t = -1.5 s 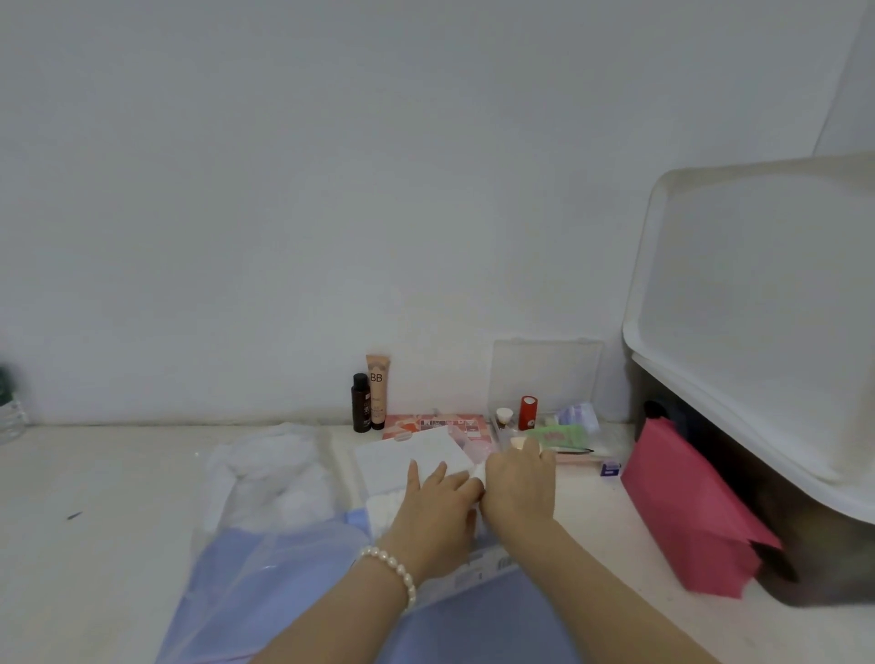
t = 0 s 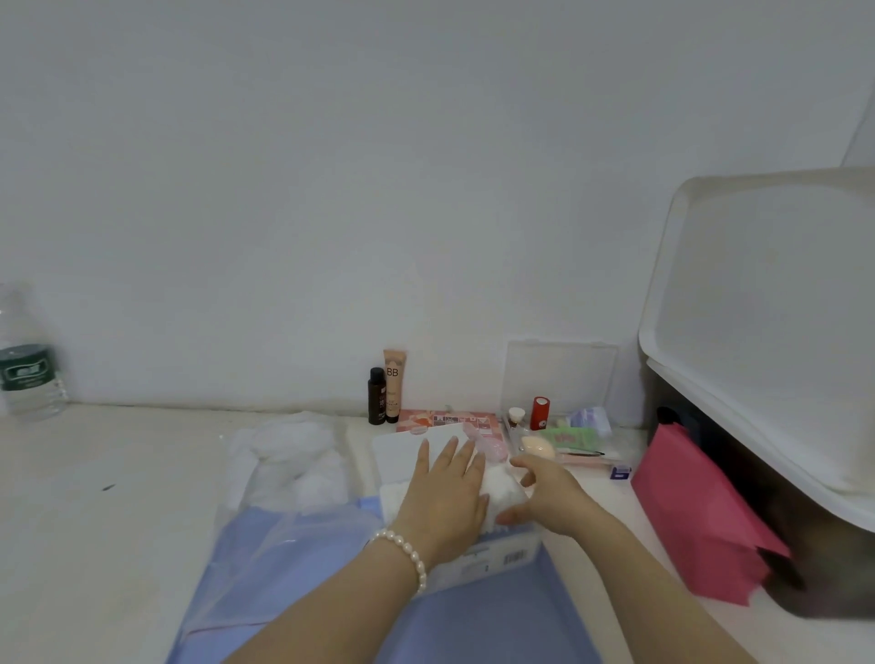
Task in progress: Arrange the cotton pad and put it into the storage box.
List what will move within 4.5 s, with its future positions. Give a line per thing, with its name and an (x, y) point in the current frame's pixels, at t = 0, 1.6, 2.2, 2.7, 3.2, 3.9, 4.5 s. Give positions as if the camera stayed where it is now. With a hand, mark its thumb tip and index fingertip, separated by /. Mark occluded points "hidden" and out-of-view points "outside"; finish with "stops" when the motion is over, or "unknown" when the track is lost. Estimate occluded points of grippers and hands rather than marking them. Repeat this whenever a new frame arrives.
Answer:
bunch of white cotton pads: hidden hidden hidden hidden (287, 529) (361, 556) (382, 496)
clear plastic zip bag of cotton pads: (284, 513) (282, 476) (296, 474) (306, 478) (299, 478) (280, 479) (283, 509)
left hand: (487, 488)/(480, 444) (258, 511)/(282, 459) (261, 514)/(297, 447) (256, 518)/(294, 453) (241, 518)/(275, 445) (248, 527)/(282, 502) (390, 507)/(383, 465)

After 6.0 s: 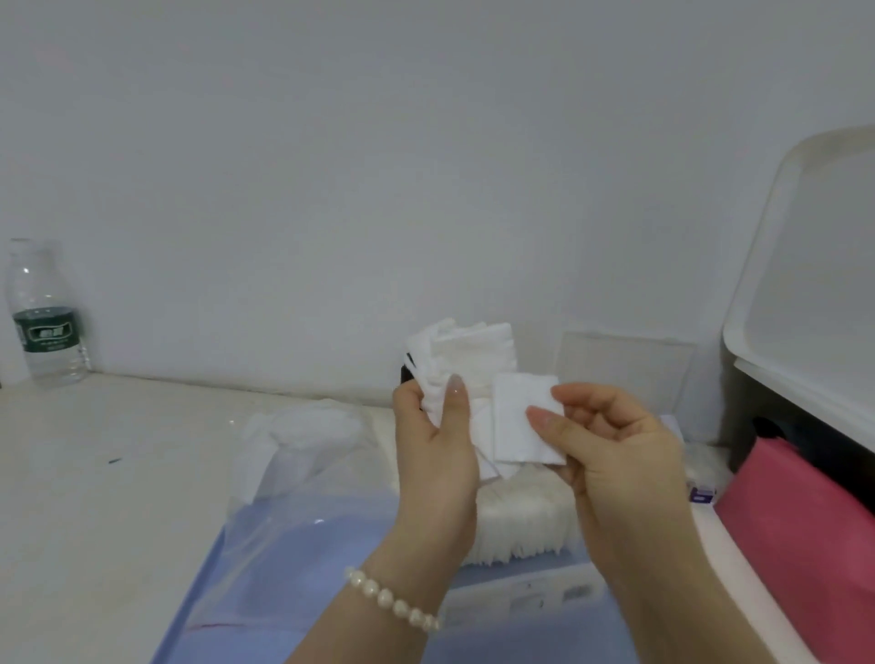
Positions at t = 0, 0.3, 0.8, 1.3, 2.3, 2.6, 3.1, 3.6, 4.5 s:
bunch of white cotton pads: (479, 397) (489, 413) (507, 429) (458, 410) (512, 429) (516, 430) (522, 434) (513, 447) (465, 475)
left hand: (453, 374)/(452, 374) (494, 395)/(487, 387) (478, 417)/(473, 401) (479, 415)/(471, 382) (507, 408)/(526, 400) (513, 410)/(533, 399) (531, 432)/(554, 416) (501, 449)/(501, 434) (437, 457)/(476, 453)
right hand: (524, 422)/(547, 397) (531, 418)/(565, 391) (551, 418)/(575, 398) (578, 408)/(558, 399) (537, 418)/(549, 415) (542, 414)/(550, 411) (546, 414)/(564, 405) (568, 425)/(554, 404) (464, 482)/(480, 468)

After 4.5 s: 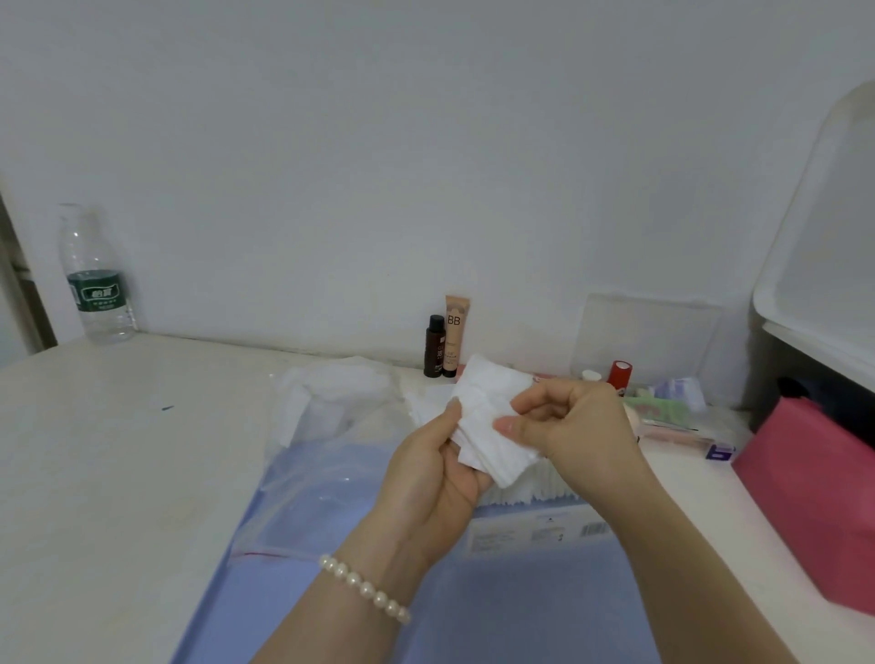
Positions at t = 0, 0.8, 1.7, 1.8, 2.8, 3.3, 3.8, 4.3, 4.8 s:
bunch of white cotton pads: (492, 418) (505, 410) (467, 405) (467, 404) (503, 394) (495, 426) (495, 434) (520, 442) (513, 421)
left hand: (466, 401)/(502, 399) (456, 400)/(491, 392) (444, 398)/(477, 382) (444, 396)/(477, 382) (463, 408)/(487, 395) (467, 408)/(507, 402) (489, 411)/(521, 408) (510, 426)/(538, 417) (486, 421)/(508, 414)
right hand: (491, 423)/(507, 410) (553, 385)/(569, 373) (482, 412)/(495, 400) (481, 409)/(500, 388) (544, 360)/(544, 356) (497, 413)/(496, 408) (483, 426)/(494, 418) (516, 397)/(515, 390) (546, 363)/(539, 372)

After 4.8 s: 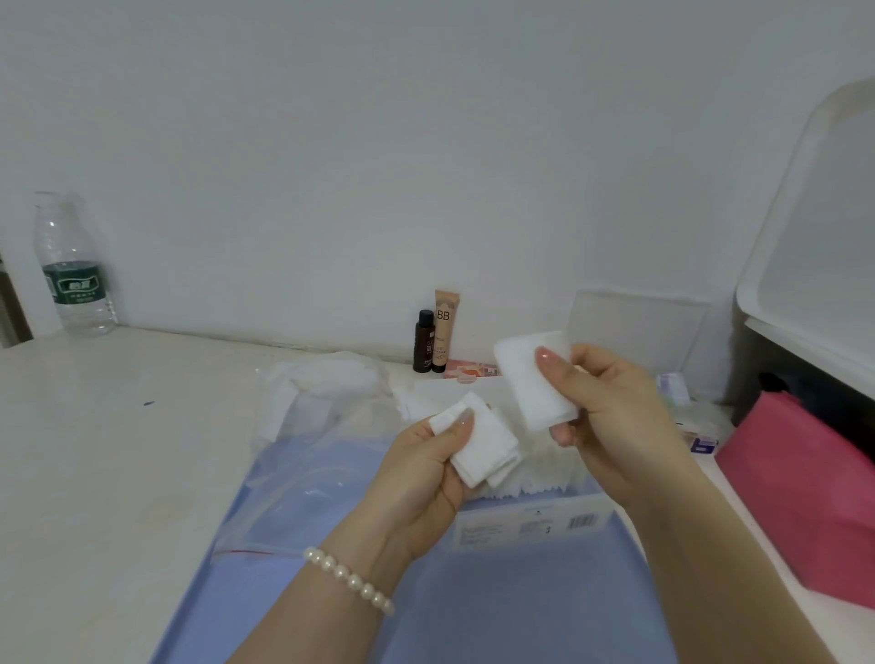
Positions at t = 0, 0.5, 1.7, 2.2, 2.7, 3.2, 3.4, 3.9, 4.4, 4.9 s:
bunch of white cotton pads: (503, 413) (476, 438) (502, 462) (494, 459) (491, 461) (532, 422) (492, 462) (493, 460) (468, 526) (471, 503)
clear plastic storage box: (522, 471) (522, 471) (522, 471) (522, 471) (522, 471) (522, 471) (522, 471) (499, 478) (525, 474) (520, 484)
left hand: (476, 414)/(497, 407) (465, 407)/(503, 406) (514, 442)/(535, 436) (492, 414)/(511, 408) (512, 499)/(526, 446) (461, 417)/(456, 393) (450, 405)/(449, 390) (456, 406)/(450, 397) (458, 409)/(452, 402) (423, 386)/(419, 375)
right hand: (536, 356)/(528, 365) (463, 407)/(476, 413) (498, 431)/(494, 418) (490, 430)/(496, 416) (485, 427)/(497, 399) (531, 402)/(563, 401) (499, 441)/(523, 437) (510, 461)/(513, 452) (465, 489)/(479, 484) (477, 407)/(496, 421)

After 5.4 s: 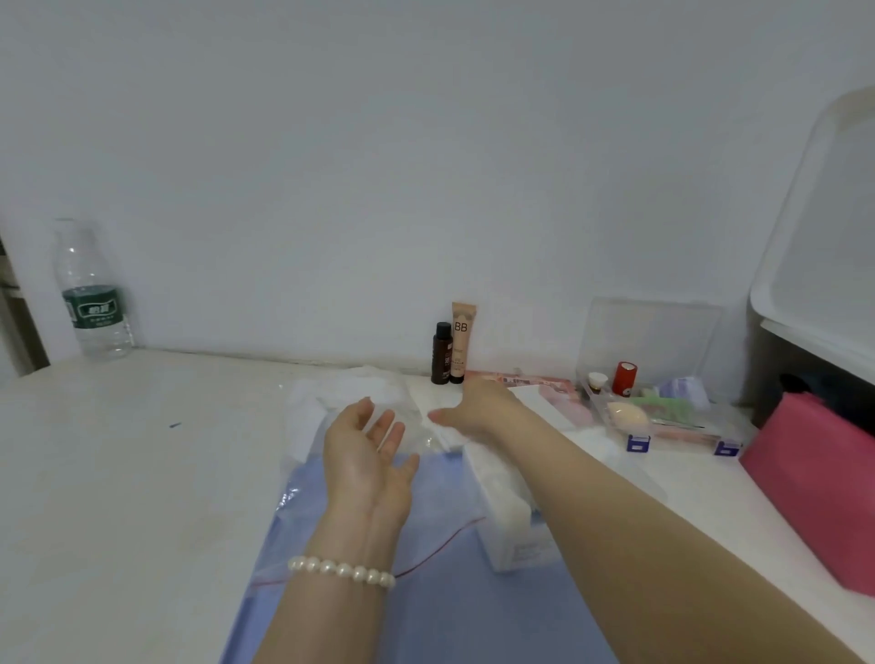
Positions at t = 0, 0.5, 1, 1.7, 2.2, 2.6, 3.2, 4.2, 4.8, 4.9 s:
small stack of white cotton pads: (448, 431) (485, 405) (510, 431) (505, 422) (512, 421) (511, 426) (496, 420) (519, 433) (533, 434) (531, 434)
left hand: (371, 401)/(384, 393) (451, 384)/(465, 383) (507, 414)/(523, 405) (472, 417)/(512, 403) (480, 419)/(523, 401) (474, 412)/(523, 400) (475, 407)/(509, 394) (529, 442)/(538, 403) (515, 420)/(547, 402) (512, 419)/(540, 402)
right hand: (423, 409)/(455, 400) (481, 388)/(486, 358) (568, 387)/(572, 378) (524, 416)/(540, 413) (523, 413)/(527, 414) (519, 420)/(524, 422) (530, 410)/(530, 399) (521, 427)/(523, 411) (523, 425)/(531, 413) (523, 425)/(532, 414)

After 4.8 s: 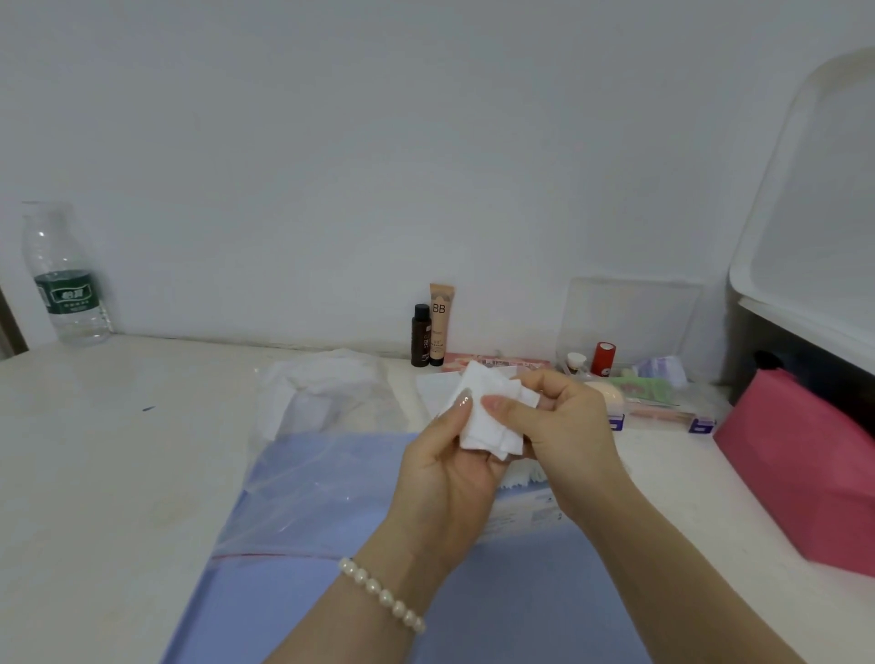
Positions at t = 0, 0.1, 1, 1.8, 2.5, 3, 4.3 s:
small stack of white cotton pads: (491, 409) (490, 409) (486, 382) (472, 398) (476, 402) (483, 401) (483, 402)
left hand: (470, 394)/(506, 377) (468, 394)/(502, 378) (422, 388)/(454, 380) (432, 386)/(484, 381) (430, 374)/(497, 372) (457, 393)/(501, 379) (440, 392)/(494, 387)
right hand: (483, 401)/(492, 389) (483, 401)/(492, 390) (534, 360)/(531, 374) (489, 383)/(475, 378) (493, 386)/(481, 383) (494, 388)/(507, 374) (486, 398)/(492, 391)

